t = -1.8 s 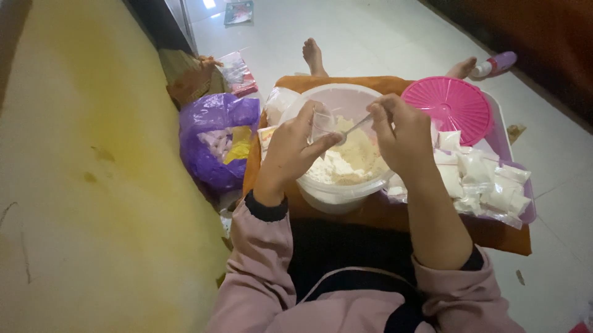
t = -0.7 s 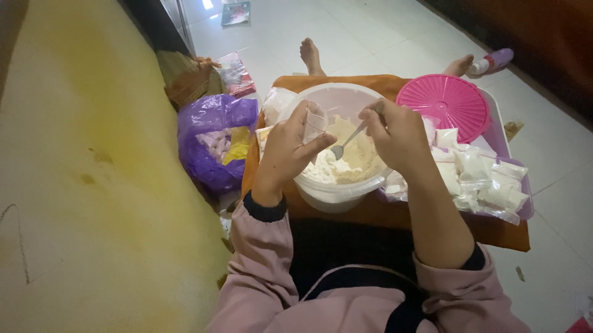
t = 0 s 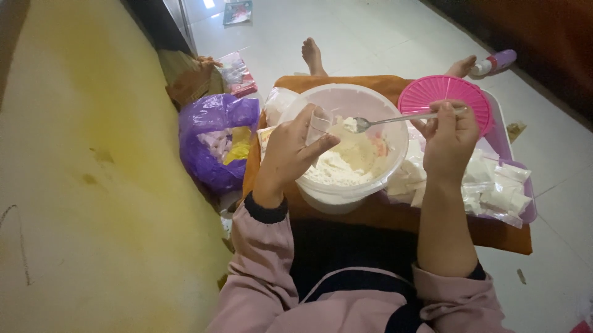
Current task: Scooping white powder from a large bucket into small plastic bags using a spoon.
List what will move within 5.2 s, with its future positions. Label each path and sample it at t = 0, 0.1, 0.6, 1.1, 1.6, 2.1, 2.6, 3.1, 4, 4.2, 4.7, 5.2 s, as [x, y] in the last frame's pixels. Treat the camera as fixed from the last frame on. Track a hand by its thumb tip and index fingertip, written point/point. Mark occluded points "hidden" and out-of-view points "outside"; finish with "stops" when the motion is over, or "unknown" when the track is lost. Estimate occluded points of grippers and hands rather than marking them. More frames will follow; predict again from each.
long metal spoon: [403, 117] [409, 116] [409, 115] [375, 134] [356, 120] [357, 124] [351, 139] [356, 134] [357, 135] [359, 132] [408, 110] [407, 118]
small clear plastic bag: [318, 128] [321, 129] [329, 137] [323, 134] [322, 126] [318, 127] [319, 129] [319, 129] [318, 129] [318, 129] [322, 132] [328, 134]
left hand: [340, 138]/[325, 123] [343, 139]/[326, 123] [343, 151]/[326, 124] [341, 143]/[327, 123] [337, 133]/[325, 126] [338, 134]/[322, 129] [340, 134]/[323, 131] [341, 134]/[318, 134] [341, 135]/[318, 136] [340, 135]/[319, 133] [341, 141]/[320, 132] [342, 150]/[326, 120]
right hand: [450, 104]/[433, 107] [456, 102]/[441, 106] [454, 97]/[446, 96] [409, 137]/[404, 142] [372, 106]/[368, 110] [368, 111]/[364, 112] [360, 122]/[358, 123] [376, 109]/[369, 118] [375, 110]/[368, 119] [379, 105]/[373, 113] [456, 93]/[447, 91] [459, 99]/[446, 102]

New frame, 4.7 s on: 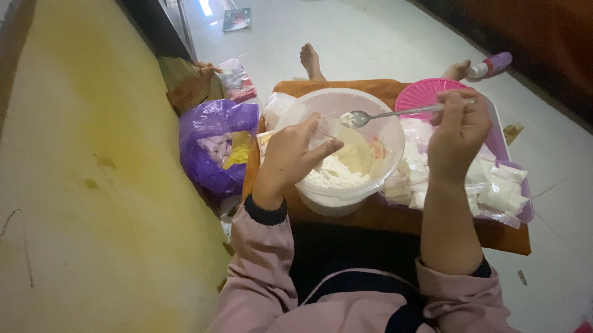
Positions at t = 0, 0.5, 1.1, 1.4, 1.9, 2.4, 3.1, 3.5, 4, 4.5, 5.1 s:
long metal spoon: [406, 112] [405, 120] [363, 149] [366, 146] [377, 134] [384, 110] [350, 135] [350, 145] [354, 144] [367, 130] [414, 123]
left hand: [340, 142]/[319, 134] [341, 152]/[325, 122] [340, 144]/[323, 127] [341, 143]/[326, 128] [337, 141]/[320, 131] [337, 134]/[323, 125] [337, 137]/[322, 121] [337, 138]/[321, 123] [337, 139]/[323, 126] [337, 140]/[322, 127] [337, 146]/[318, 137]
right hand: [454, 95]/[445, 93] [456, 101]/[443, 104] [379, 153]/[380, 154] [393, 148]/[388, 154] [412, 140]/[406, 140] [425, 102]/[412, 105] [361, 124]/[356, 122] [360, 133]/[355, 129] [369, 121]/[364, 126] [402, 111]/[388, 116] [463, 112]/[449, 111]

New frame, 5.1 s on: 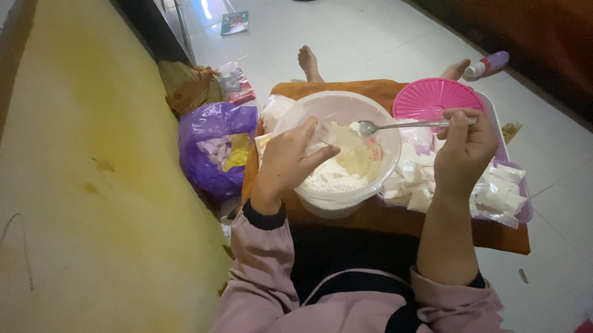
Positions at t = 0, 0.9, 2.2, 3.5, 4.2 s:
long metal spoon: [412, 125] [388, 127] [353, 127] [353, 136] [354, 136]
small clear plastic bag: [321, 136] [323, 140] [311, 128] stops
left hand: [336, 148]/[317, 139] [336, 153]/[323, 125] [330, 132]/[320, 122] [331, 136]/[318, 126] [332, 138]/[317, 126]
right hand: [460, 114]/[446, 113] [432, 113]/[420, 116] [363, 120]/[359, 120] [381, 112]/[368, 119] [381, 112]/[369, 119]

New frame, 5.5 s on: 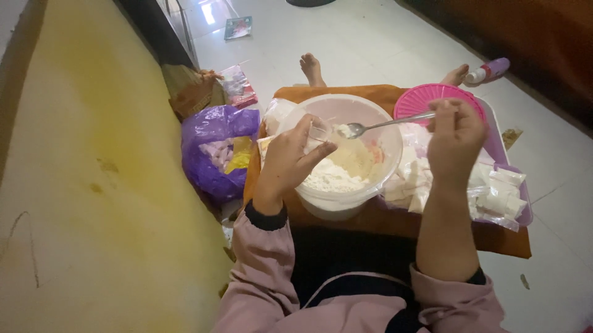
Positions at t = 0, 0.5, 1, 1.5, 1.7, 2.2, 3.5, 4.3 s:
long metal spoon: [397, 121] [418, 114] [422, 113] [372, 134] [376, 125] [346, 133] [348, 145] [355, 132]
left hand: [334, 144]/[321, 129] [338, 151]/[318, 136] [339, 156]/[320, 132] [339, 152]/[321, 135] [336, 150]/[319, 136] [339, 151]/[318, 136] [338, 157]/[319, 139] [336, 156]/[316, 141]
right hand: [444, 104]/[431, 104] [476, 94]/[458, 96] [479, 90]/[462, 91] [403, 117]/[394, 130] [422, 121]/[412, 126] [356, 114]/[357, 116] [358, 122]/[359, 126] [386, 107]/[375, 114]

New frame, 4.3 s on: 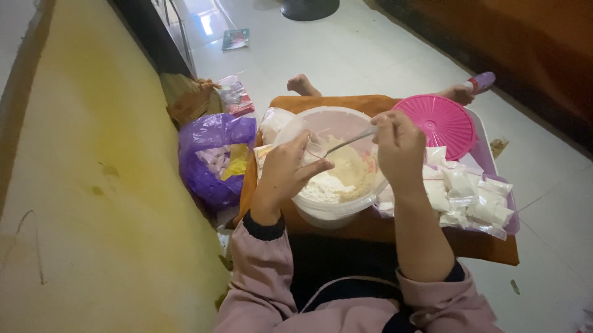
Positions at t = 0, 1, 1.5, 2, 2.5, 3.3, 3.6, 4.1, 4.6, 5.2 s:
long metal spoon: [352, 140] [368, 141] [364, 125] [344, 141] [343, 150] [346, 147] [346, 147] [345, 149] [340, 152] [348, 142]
left hand: [334, 163]/[315, 148] [336, 161]/[319, 138] [330, 149]/[320, 138] [333, 151]/[318, 138] stops
right hand: [382, 117]/[372, 123] [407, 127]/[398, 130] [393, 106]/[386, 110] [353, 127]/[355, 127] [356, 122]/[356, 127] [368, 121]/[361, 129] [371, 120]/[362, 130] [369, 120]/[362, 131] [351, 132]/[355, 135] [362, 126]/[361, 125]

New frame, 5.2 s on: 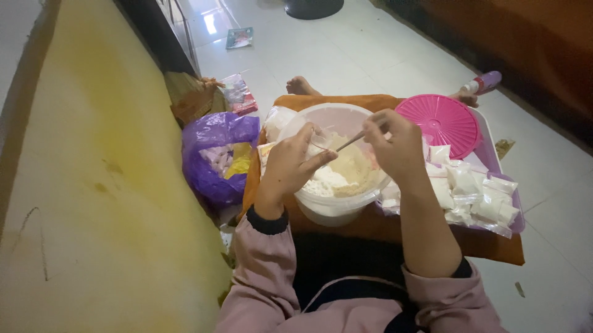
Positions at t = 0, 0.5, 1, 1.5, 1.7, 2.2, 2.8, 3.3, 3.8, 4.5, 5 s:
long metal spoon: [352, 141] [406, 129] [395, 128] [383, 136] [394, 116] [347, 140] [346, 152] [348, 146] [387, 125] [412, 120] [416, 122]
left hand: [337, 153]/[321, 138] [337, 158]/[317, 145] [339, 164]/[321, 144] [338, 150]/[322, 137] [331, 143]/[321, 138] [329, 141]/[321, 136] [333, 141]/[321, 135] [336, 146]/[322, 137] [336, 149]/[321, 136] [337, 157]/[318, 146] [337, 156]/[319, 143]
right hand: [366, 125]/[365, 124] [449, 111]/[442, 110] [439, 111]/[433, 110] [429, 139]/[423, 140] [437, 111]/[431, 115] [357, 122]/[357, 126] [352, 133]/[354, 133] [367, 120]/[363, 128] [433, 106]/[418, 109] [460, 102]/[447, 105] [461, 103]/[447, 104]

